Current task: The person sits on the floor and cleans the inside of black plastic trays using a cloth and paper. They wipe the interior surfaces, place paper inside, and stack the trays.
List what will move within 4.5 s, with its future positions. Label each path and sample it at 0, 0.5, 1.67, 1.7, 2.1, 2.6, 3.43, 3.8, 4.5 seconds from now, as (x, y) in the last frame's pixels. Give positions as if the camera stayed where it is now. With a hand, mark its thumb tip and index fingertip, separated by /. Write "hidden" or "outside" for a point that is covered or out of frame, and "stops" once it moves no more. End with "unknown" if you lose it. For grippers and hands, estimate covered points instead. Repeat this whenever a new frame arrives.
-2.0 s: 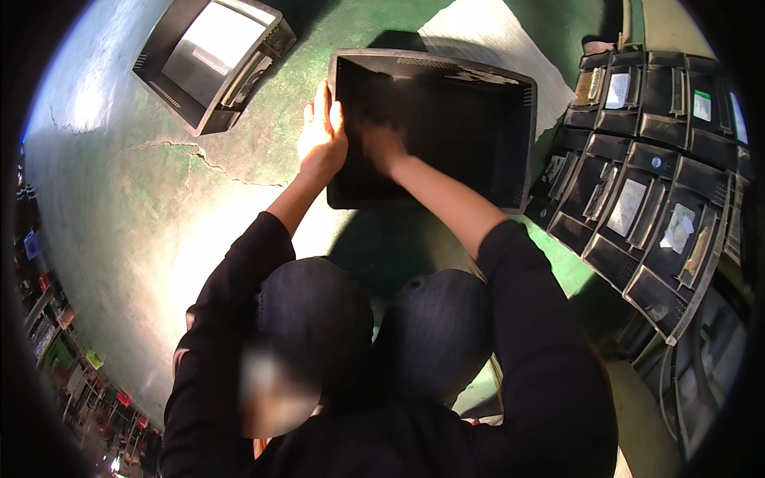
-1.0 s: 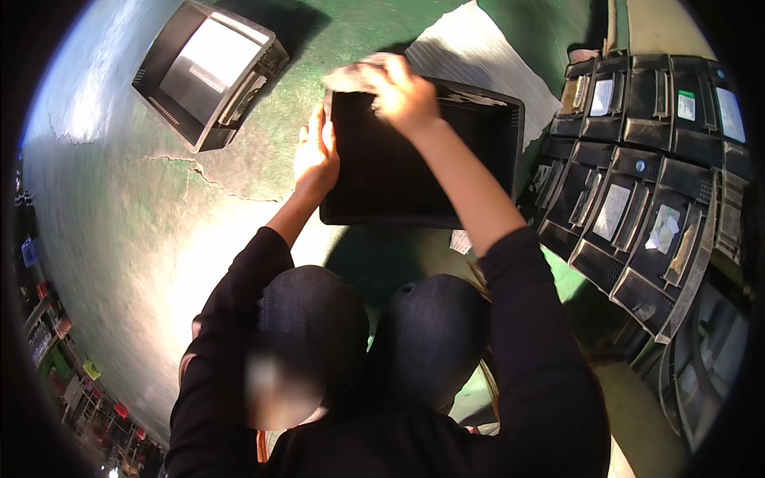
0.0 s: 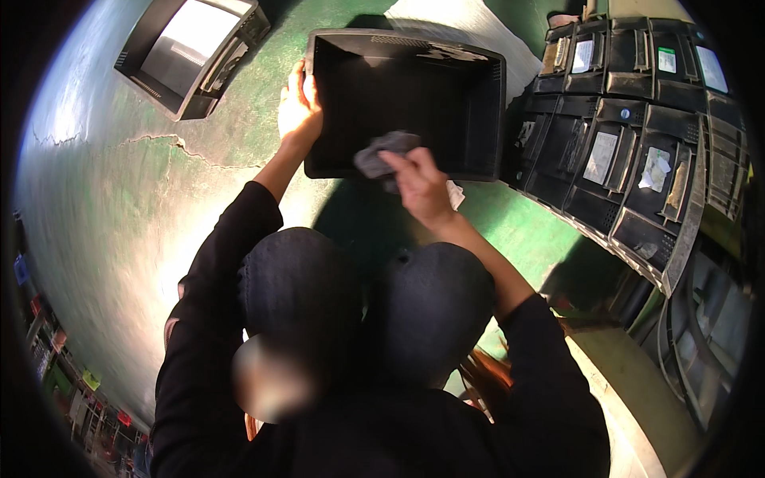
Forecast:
black plastic tray with label residue: (405, 108) (411, 111) (334, 116) stops
gray cleaning cloth: (385, 157) (313, 55) (202, 242) (194, 245) (143, 295) (136, 317) (143, 325) stops
white ribbed foam sheet: (469, 24) (469, 24) (523, 50) (537, 58) (367, 68) (336, 94) (350, 117) (339, 110) (329, 118)
left hand: (314, 79)/(302, 62) (277, 90)/(308, 81) (138, 278)/(118, 212) (134, 276)/(117, 210) (111, 348)/(85, 288) (112, 368)/(83, 315) (121, 382)/(91, 331) (118, 380)/(89, 332) (127, 390)/(95, 342)
right hand: (404, 172)/(388, 155) (312, 60)/(312, 45) (551, 56)/(557, 65) (559, 57)/(569, 64) (287, 120)/(296, 101) (340, 145)/(315, 101) (329, 127)/(320, 108) (327, 157)/(319, 112) (345, 151)/(352, 119)

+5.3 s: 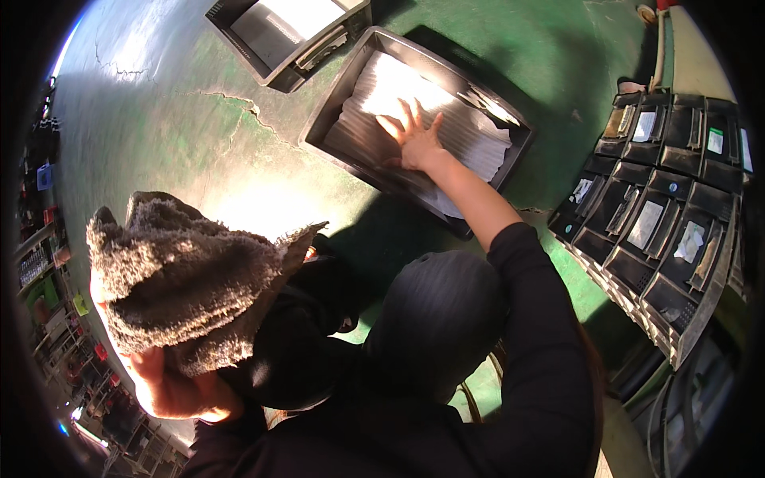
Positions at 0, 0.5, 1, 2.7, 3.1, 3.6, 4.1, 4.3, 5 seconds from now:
black plastic tray with label residue: (416, 127) (416, 127) (416, 127) outside outside stops
gray cleaning cloth: (189, 282) (194, 285) (201, 284) (279, 178) (524, 207) (512, 288) (388, 149) (231, 209) (376, 337)
white ribbed foam sheet: (418, 129) (421, 126) (416, 129) outside outside stops
black plastic tray: (703, 272) (703, 272) (703, 272) (703, 272) (703, 272) (698, 289) hidden (620, 128) (484, 111)
white paper sheet: hidden hidden hidden hidden hidden (697, 297) (686, 221) (657, 144) (478, 119)
left hand: (140, 347)/(115, 280) (145, 345)/(121, 271) (146, 355)/(122, 265) (275, 236)/(281, 154) (428, 230)/(469, 187) (479, 302)/(523, 274) (323, 174)/(285, 67) (170, 277)/(108, 165) (272, 302)/(351, 295)
right hand: (387, 165)/(383, 117) (379, 148)/(390, 106) (460, 188)/(460, 143) (290, 5)/(325, 17) (651, 82)/(654, 40) (657, 340)/(676, 326) unknown

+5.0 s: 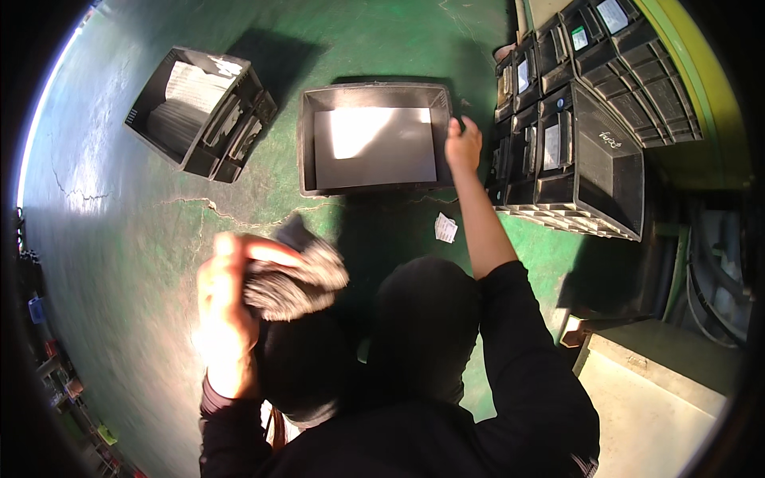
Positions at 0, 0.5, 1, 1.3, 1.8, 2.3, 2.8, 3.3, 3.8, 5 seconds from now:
gray cleaning cloth: (294, 272) (339, 234) (346, 252) (317, 262) (307, 254) (318, 245) (316, 244) (322, 242) (303, 251) (307, 248)
black plastic tray: (377, 139) (359, 132) (359, 154) (364, 161) stops
white paper sheet: (374, 147) (343, 134) (354, 162) (360, 166) (352, 170) (353, 169) (457, 91) (606, 177) (587, 164) (587, 164)
left hand: (224, 244)/(276, 256) (362, 204)/(331, 194) (378, 225)/(361, 214) (355, 238)/(341, 234) (333, 231)/(320, 233) (339, 225)/(330, 226) (338, 220)/(329, 219) (342, 223)/(334, 218) (326, 224)/(316, 227) (326, 223)/(318, 222)
right hand: (443, 128)/(455, 126) (420, 126)/(394, 127) (432, 140)/(418, 148) (434, 156)/(444, 151) (398, 168)/(408, 150) (395, 165)/(406, 140) (530, 133)/(538, 113) (617, 200)/(631, 173) (387, 190)/(398, 141) (400, 157)/(401, 150)

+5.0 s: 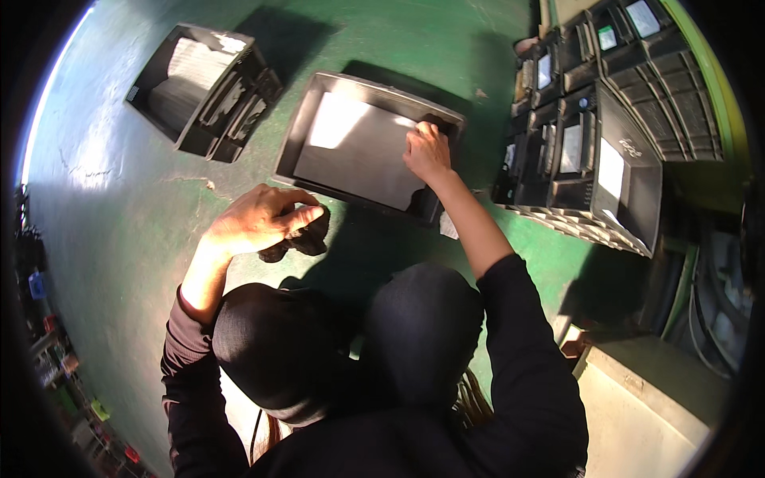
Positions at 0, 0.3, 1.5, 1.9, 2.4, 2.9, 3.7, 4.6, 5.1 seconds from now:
gray cleaning cloth: (301, 239) (322, 225) (321, 212) (310, 238) (274, 217) (227, 178) (379, 109) (438, 145) (411, 149)
black plastic tray: (369, 146) (369, 146) (369, 146) (377, 143) (393, 134) (408, 132) (394, 131) (407, 132) (406, 141)
white paper sheet with torn corner: (361, 149) (367, 152) (651, 185) (617, 213) stops
left hand: (323, 213)/(315, 211) (344, 203)/(335, 198) (339, 189)/(335, 184) (337, 211)/(307, 218) (276, 211)/(282, 196) (201, 168)/(213, 168) (331, 95)/(312, 83) (334, 118)/(332, 101) (335, 116)/(332, 100)
right hand: (411, 144)/(414, 137) (425, 148)/(426, 138) (649, 239)/(663, 209) (394, 220)/(406, 202) (459, 180)/(445, 175) (490, 171)/(473, 165) (437, 187)/(438, 164) (409, 133)/(430, 120) (389, 167)/(369, 163)

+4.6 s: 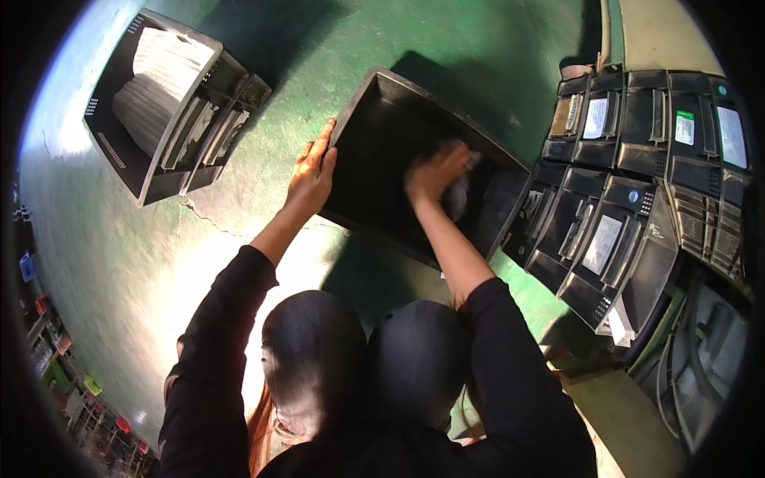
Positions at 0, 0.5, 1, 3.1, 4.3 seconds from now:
gray cleaning cloth: (452, 177) (421, 182) (424, 177) (430, 188) (511, 189)
right hand: (420, 157)/(448, 143) (394, 200)/(370, 192) (374, 203)/(347, 197) (364, 172)/(354, 160) (526, 207)/(517, 194)

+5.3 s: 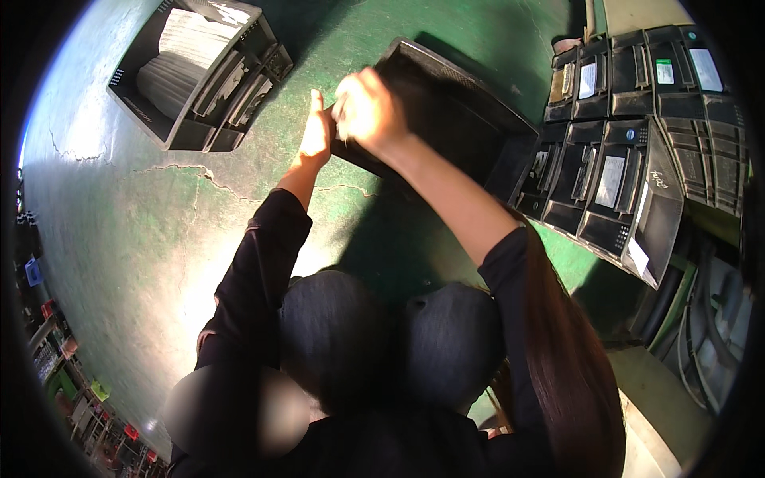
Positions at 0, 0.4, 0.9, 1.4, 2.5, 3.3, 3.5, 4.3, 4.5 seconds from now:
gray cleaning cloth: (343, 110) (347, 73) (492, 161) (502, 231) (337, 280) (331, 299) (330, 295) (306, 272) (286, 281)
black plastic tray: (436, 125) (435, 119) (445, 134) (445, 134) (445, 134) (445, 134) (445, 134) (441, 44) outside
white paper sheet with torn corner: (638, 257) (638, 257) (623, 244) (613, 236) (448, 130) (433, 128) (435, 113) (446, 38) outside
left hand: (315, 89)/(357, 100) (335, 99)/(320, 88) (493, 193)/(523, 147) (501, 249)/(536, 214) (398, 363)/(433, 329) (403, 377)/(434, 339) (407, 375)/(436, 334) (414, 325)/(426, 288) (404, 290)/(400, 249)
right hand: (345, 102)/(345, 91) (332, 92)/(334, 85) (683, 227)/(682, 197) (624, 280)/(626, 244) (534, 142)/(536, 133) (419, 177)/(431, 132) unknown

